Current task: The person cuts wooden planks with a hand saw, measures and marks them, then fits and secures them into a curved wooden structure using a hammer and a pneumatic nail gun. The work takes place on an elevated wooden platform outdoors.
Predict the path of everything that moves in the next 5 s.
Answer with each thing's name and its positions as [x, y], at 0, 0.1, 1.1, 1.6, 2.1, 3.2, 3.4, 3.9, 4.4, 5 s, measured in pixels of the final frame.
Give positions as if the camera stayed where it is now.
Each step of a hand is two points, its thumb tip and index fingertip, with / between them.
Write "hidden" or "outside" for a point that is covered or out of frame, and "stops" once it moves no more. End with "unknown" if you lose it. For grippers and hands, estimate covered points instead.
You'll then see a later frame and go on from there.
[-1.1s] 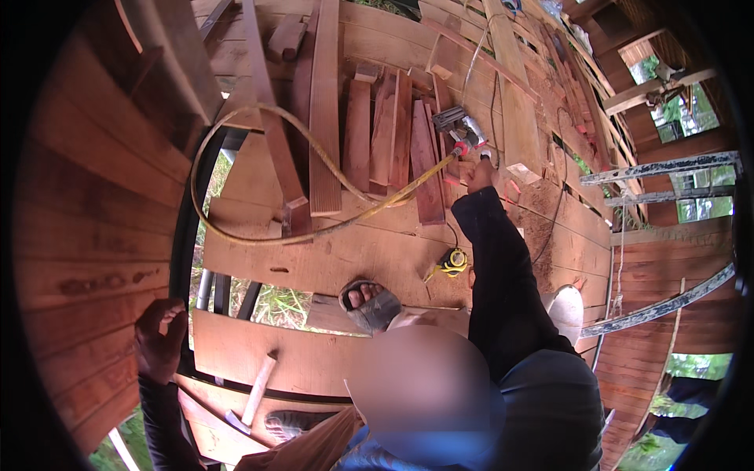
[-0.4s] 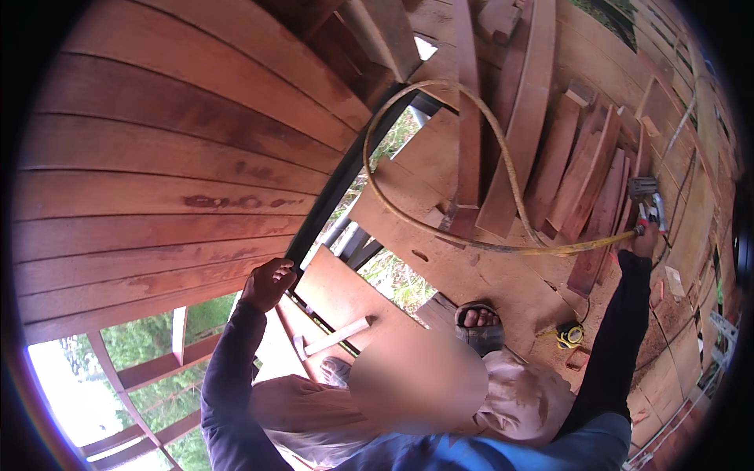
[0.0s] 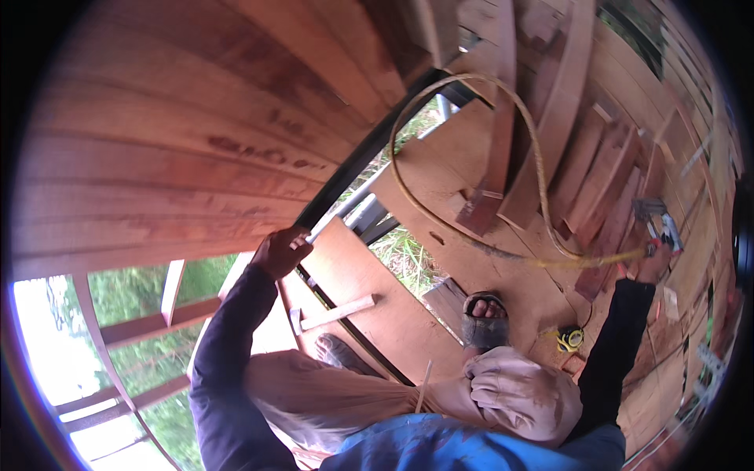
silver and red pneumatic nail gun with yellow hose: [660, 225] [670, 206] [213, 207] [229, 263] [247, 252] [249, 266] stops
left hand: [309, 248]/[306, 235] [299, 247]/[296, 233] [173, 197]/[175, 191] [166, 207]/[175, 203] [229, 259]/[249, 247] [229, 264]/[249, 260] stops
right hand: [651, 241]/[655, 245] [663, 234]/[658, 230] [246, 271]/[258, 232] [237, 292]/[243, 261] [240, 292]/[246, 280] [236, 292]/[238, 269] [236, 291]/[238, 267] [234, 291]/[234, 271] [231, 289]/[233, 266] [237, 293]/[232, 274]

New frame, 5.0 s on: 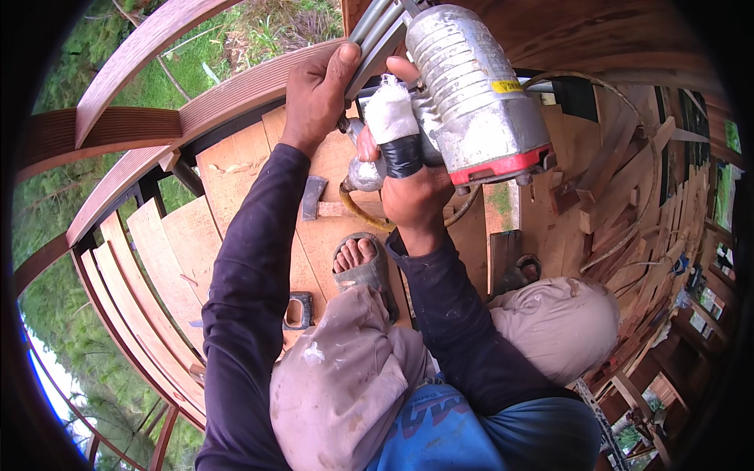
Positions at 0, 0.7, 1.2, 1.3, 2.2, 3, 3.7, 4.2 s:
silver and red pneumatic nail gun with yellow hose: [434, 94] [443, 101] [455, 129] [460, 129] [493, 90] [487, 90] [484, 93] [477, 88]
left hand: [353, 46]/[363, 64] [340, 28]/[344, 28] outside outside outside outside [354, 12]/outside [341, 12]/outside
right hand: [373, 123]/[385, 79] [419, 119]/[417, 74] [459, 152]/[423, 101] [465, 150]/[430, 98] [466, 99]/[460, 64] [469, 99]/[456, 66] [477, 96]/[444, 52] [450, 89]/[422, 85]

